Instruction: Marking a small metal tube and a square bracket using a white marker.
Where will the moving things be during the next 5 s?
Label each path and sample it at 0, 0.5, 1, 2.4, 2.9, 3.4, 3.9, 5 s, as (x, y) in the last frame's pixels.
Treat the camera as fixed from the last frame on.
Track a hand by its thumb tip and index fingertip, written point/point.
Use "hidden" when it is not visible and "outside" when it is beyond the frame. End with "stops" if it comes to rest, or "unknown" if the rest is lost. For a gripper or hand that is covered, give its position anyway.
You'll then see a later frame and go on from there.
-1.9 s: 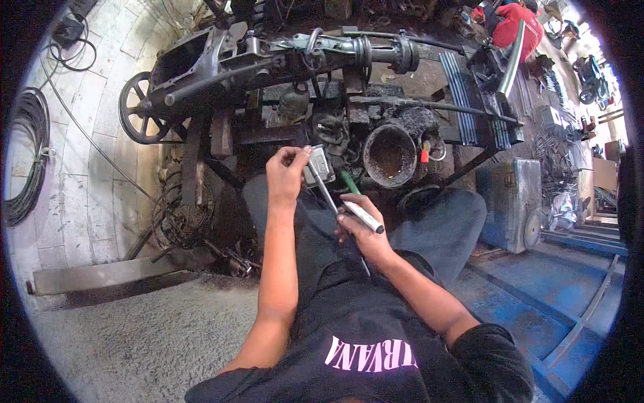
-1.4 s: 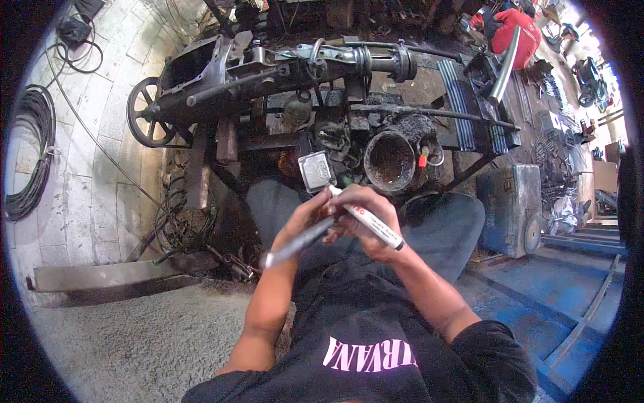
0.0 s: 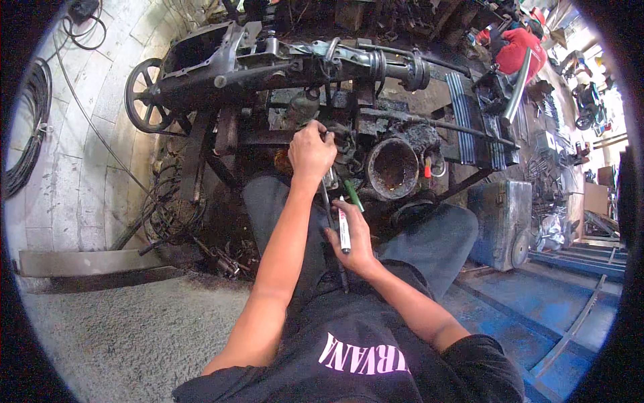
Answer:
white marker pen: (344, 228) (347, 227) (346, 229) (347, 228) (349, 226) (357, 198) stops
left hand: (332, 134)/(320, 131) (309, 158)/(308, 155) (311, 157)/(310, 152) stops
right hand: (332, 229)/(336, 202) (334, 229)/(338, 203) (333, 229)/(337, 203) (334, 229)/(337, 203) (335, 224)/(339, 199) (335, 191)/(336, 184) stops

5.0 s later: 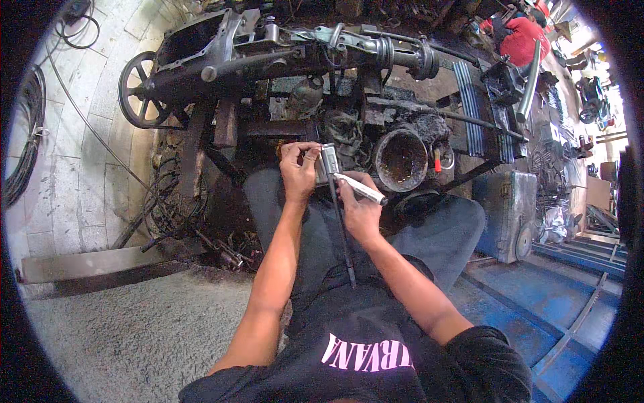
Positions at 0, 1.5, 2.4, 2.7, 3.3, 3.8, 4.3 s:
white marker pen: (361, 188) (355, 212) (362, 189) (361, 190) (365, 196) (356, 195) (360, 193)
right hand: (341, 183)/(342, 177) (343, 205)/(345, 185) (341, 183)/(342, 179) (341, 182)/(343, 179) (346, 188)/(348, 180) (334, 189)/(337, 182) (341, 186)/(343, 180)

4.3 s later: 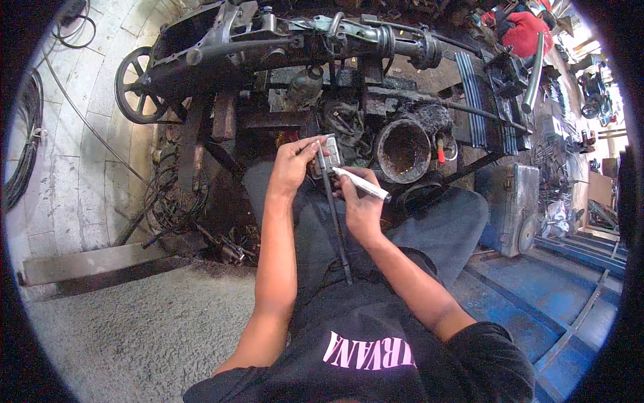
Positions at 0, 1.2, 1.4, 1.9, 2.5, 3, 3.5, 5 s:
white marker pen: (362, 184) (354, 191) (353, 190) (360, 190) (429, 195) (506, 219) (492, 223) (504, 184)
thin metal tube: (334, 216) (332, 217) (332, 217) (329, 217) (398, 172) (466, 188) (478, 171) (499, 151)
left hand: (318, 144)/(325, 139) (316, 144)/(321, 142) (315, 143)/(321, 141) (311, 145)/(319, 143) (385, 190)/(385, 175) (470, 192)/(471, 190) (486, 158)/(486, 157) (499, 144)/(490, 128)
right hand: (342, 177)/(344, 171) (333, 185)/(336, 178) (331, 184)/(335, 177) (341, 181)/(343, 170) (399, 183)/(419, 159) (505, 203)/(510, 196) (490, 208)/(493, 202) (501, 171)/(512, 171)

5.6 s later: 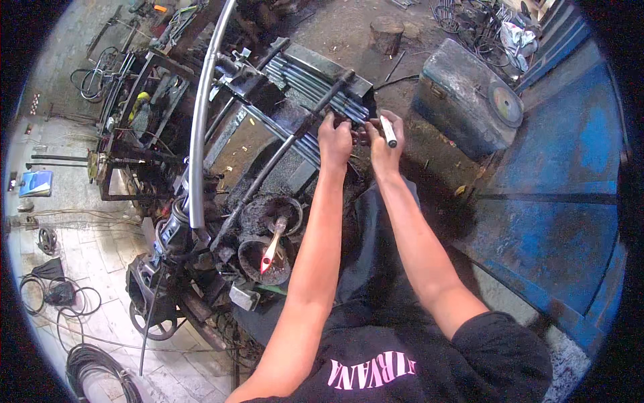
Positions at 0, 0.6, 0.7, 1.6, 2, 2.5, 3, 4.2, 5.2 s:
white marker pen: (388, 132) (385, 131) (384, 130) (380, 125) (382, 127) (344, 165) (320, 172) (451, 200) (287, 303)
thin metal tube: hidden hidden hidden hidden hidden hidden (313, 145) (360, 190) (293, 309)
left hand: (345, 122)/(335, 111) (341, 123)/(326, 113) (340, 122)/(324, 111) (334, 125)/(320, 108) (342, 125)/(330, 108) (324, 191)/(319, 173) (313, 224)/(319, 205) (342, 194)/(349, 185) (277, 298)/(290, 301)
right hand: (366, 125)/(378, 114) (363, 119)/(375, 111) (363, 118)/(374, 110) (359, 114)/(375, 108) (362, 117)/(379, 109) (337, 154)/(337, 141) (322, 168)/(309, 159) (425, 201)/(427, 184) (274, 302)/(263, 296)

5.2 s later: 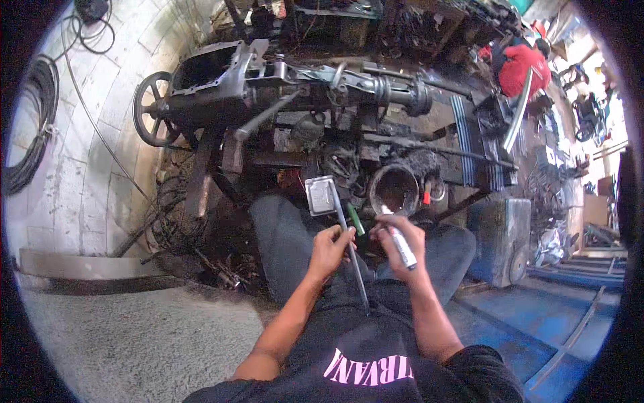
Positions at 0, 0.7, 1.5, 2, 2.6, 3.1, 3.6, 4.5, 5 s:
white marker pen: (399, 240) (373, 227) (356, 229) (355, 234) (355, 233) (356, 235) (357, 233) (358, 229) (366, 222)
left hand: (352, 226)/(351, 238) (350, 231)/(341, 239) (325, 226)/(328, 224) (344, 160)/(328, 157) (315, 181)/(313, 174) (323, 187)/(321, 183) (325, 184)/(323, 179) stops
right hand: (381, 229)/(380, 216) (356, 225)/(356, 206) (339, 226)/(343, 209) (338, 228)/(342, 212) (338, 228)/(341, 213) (339, 228)/(340, 214) (339, 227)/(341, 214) (342, 224)/(350, 201) (348, 214)/(346, 208)

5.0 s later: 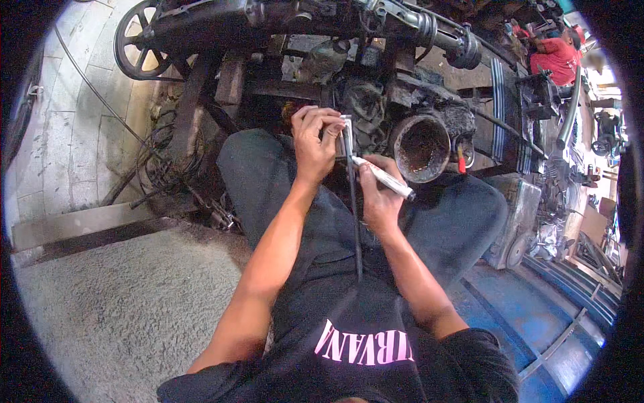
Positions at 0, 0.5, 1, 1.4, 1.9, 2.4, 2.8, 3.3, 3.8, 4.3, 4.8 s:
white marker pen: (384, 178) (380, 176) (387, 175) (389, 175) (386, 181) (384, 189) (382, 191) (378, 187) stops
left hand: (342, 124)/(339, 123) (343, 123)/(340, 123) (344, 123)/(340, 123) (344, 124)/(342, 123) (351, 95)/(342, 95) (334, 110)/(331, 108) (348, 140)/(348, 123) (344, 142)/(347, 123) (345, 139)/(349, 123) stops
right hand: (364, 165)/(362, 158) (355, 164)/(360, 157) (361, 165)/(364, 160) (367, 164)/(369, 160) (368, 170)/(370, 164) (367, 176)/(368, 165) (364, 181)/(369, 168) (360, 176)/(363, 166) stops

